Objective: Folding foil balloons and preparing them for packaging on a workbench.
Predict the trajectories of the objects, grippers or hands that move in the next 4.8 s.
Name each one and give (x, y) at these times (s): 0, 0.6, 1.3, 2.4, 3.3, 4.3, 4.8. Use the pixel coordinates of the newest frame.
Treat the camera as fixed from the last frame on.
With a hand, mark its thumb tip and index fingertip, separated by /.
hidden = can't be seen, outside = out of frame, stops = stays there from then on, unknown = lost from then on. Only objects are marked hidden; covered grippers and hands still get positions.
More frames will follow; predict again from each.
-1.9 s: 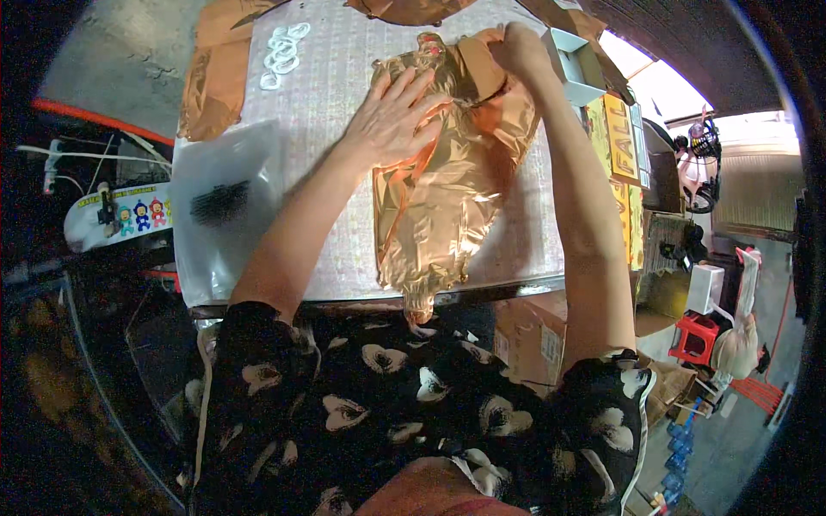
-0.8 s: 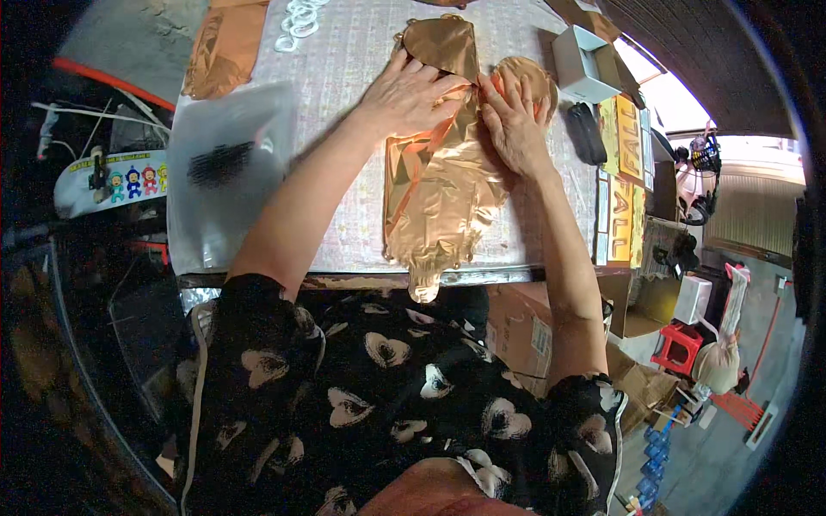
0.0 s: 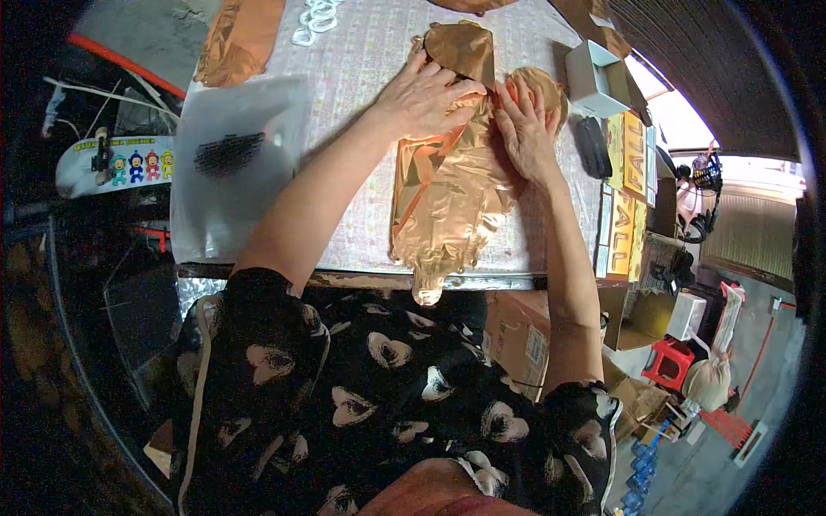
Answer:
left hand: (467, 114)/(476, 87) (469, 112)/(475, 86) (465, 108)/(490, 76) (462, 106)/(475, 91) (463, 110)/(476, 93) (466, 105)/(473, 86) (467, 105)/(473, 86)

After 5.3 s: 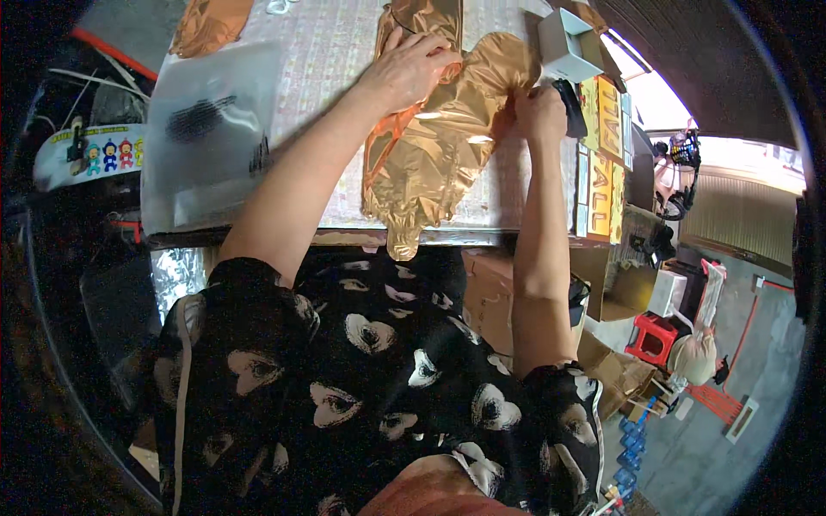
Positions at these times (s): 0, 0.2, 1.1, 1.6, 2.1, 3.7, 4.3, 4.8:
copper-gold foil balloon: (430, 125) (431, 121) (433, 116) (424, 119) (429, 119) (420, 117) (413, 114) (408, 110)
left hand: (441, 69)/(456, 58) (440, 68)/(454, 53) (442, 69)/(454, 54) (432, 69)/(451, 52) (436, 67)/(451, 53) (430, 74)/(442, 43) (424, 68)/(443, 42) outside
right hand: (516, 86)/(533, 100) (519, 77)/(533, 83) (511, 80)/(516, 78) (507, 79)/(513, 81) (511, 79)/(516, 82) (449, 89)/(460, 60) (442, 83)/(456, 61) (438, 80)/(452, 58)

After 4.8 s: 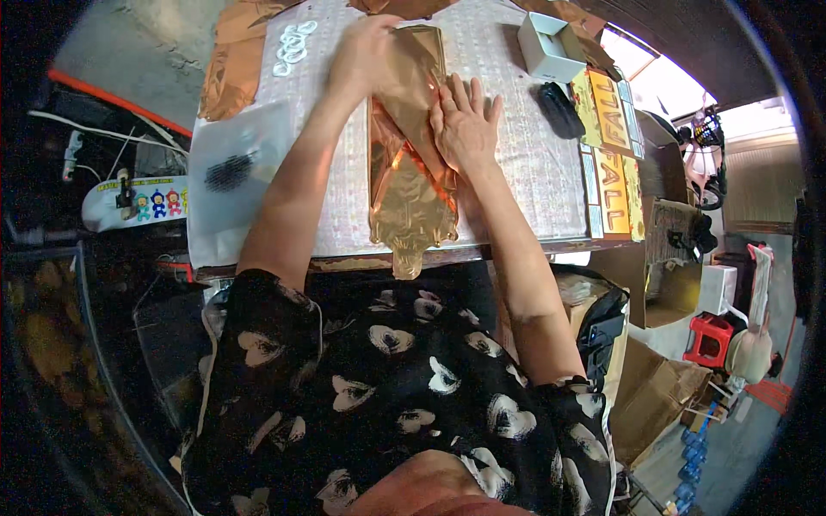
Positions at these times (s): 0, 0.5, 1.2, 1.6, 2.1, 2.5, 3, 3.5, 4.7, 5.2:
left hand: (397, 39)/(397, 25) (451, 80)/(444, 68) (457, 79)/(451, 70) (455, 78)/(447, 69) (454, 79)/(446, 70) (454, 79)/(444, 71) (462, 79)/(449, 71) (462, 80)/(450, 71) (459, 81)/(450, 73) (453, 78)/(443, 72)
right hand: (435, 110)/(446, 87) (438, 111)/(447, 82) (378, 194)/(381, 151) (369, 187)/(384, 141) (372, 171)/(389, 129) (379, 166)/(393, 129) (384, 180)/(396, 142) (380, 180)/(396, 134) (429, 208)/(430, 173) (399, 146)/(433, 106)

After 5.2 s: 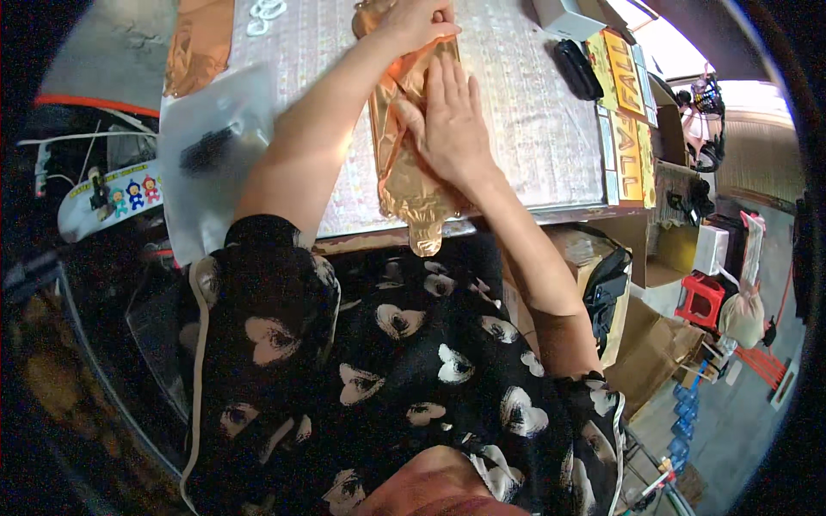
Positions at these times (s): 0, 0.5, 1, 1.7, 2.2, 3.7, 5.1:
copper-gold foil balloon: (418, 114) (416, 101) (407, 97) (408, 91) (410, 92) (417, 107) (411, 102)
left hand: (453, 27)/(441, 20) (455, 30)/(441, 24) (449, 33)/(438, 12) (441, 11)/outside (377, 6)/(374, 1) (460, 37)/outside (386, 7)/outside
right hand: (399, 104)/(436, 58) (383, 167)/(412, 107) (380, 115)/(413, 65) (382, 114)/(404, 64) (387, 111)/(406, 64) (404, 162)/(377, 130) (412, 78)/(431, 45)

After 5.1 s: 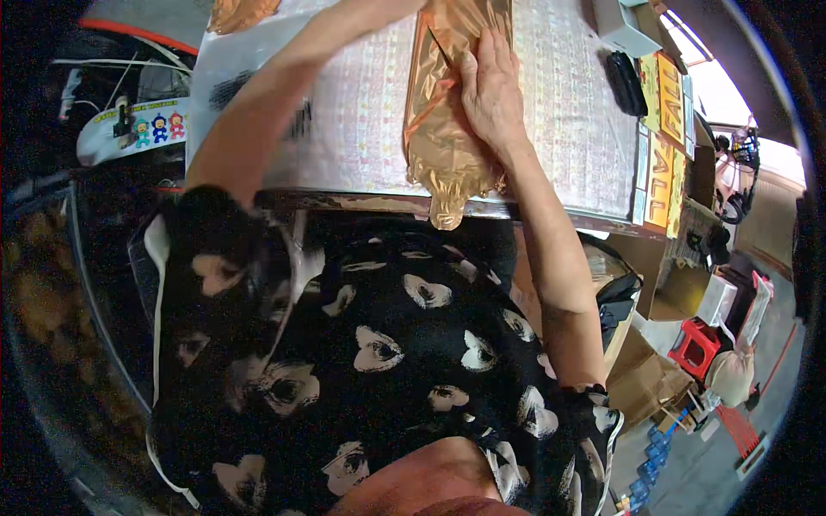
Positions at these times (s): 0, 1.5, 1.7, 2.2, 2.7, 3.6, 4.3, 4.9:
left hand: outside (421, 34)/(423, 14) outside outside outside outside outside (479, 28)/(505, 9)
right hand: (463, 55)/(486, 28) (445, 65)/(468, 31) (442, 66)/(467, 31) (445, 67)/(472, 32) (458, 63)/(481, 28) (450, 68)/(457, 32) (450, 72)/(454, 35) (450, 75)/(455, 36)

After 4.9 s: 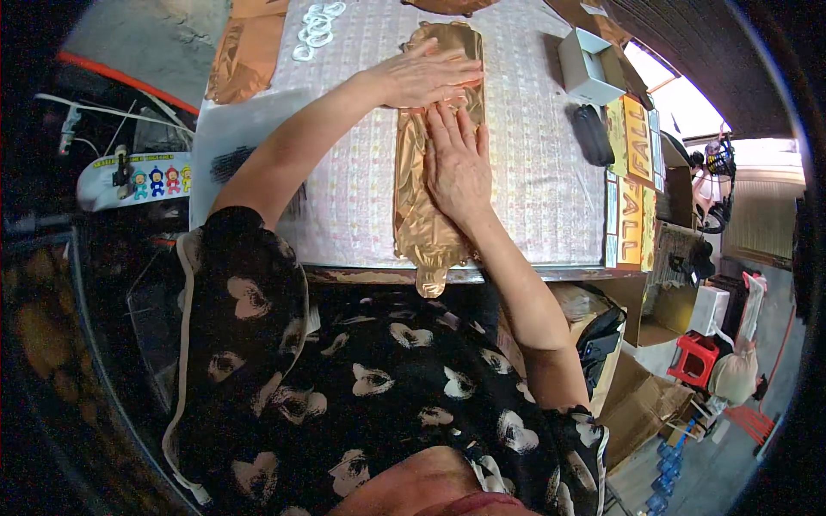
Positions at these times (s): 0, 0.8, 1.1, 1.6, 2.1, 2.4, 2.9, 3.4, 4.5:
left hand: (456, 96)/(480, 75) (459, 86)/(478, 65) (411, 83)/(422, 47) (405, 137)/(411, 96) (404, 129)/(417, 93) (426, 59)/(408, 61) (428, 46)/(426, 48) (421, 51)/(422, 32) (456, 91)/(479, 72)

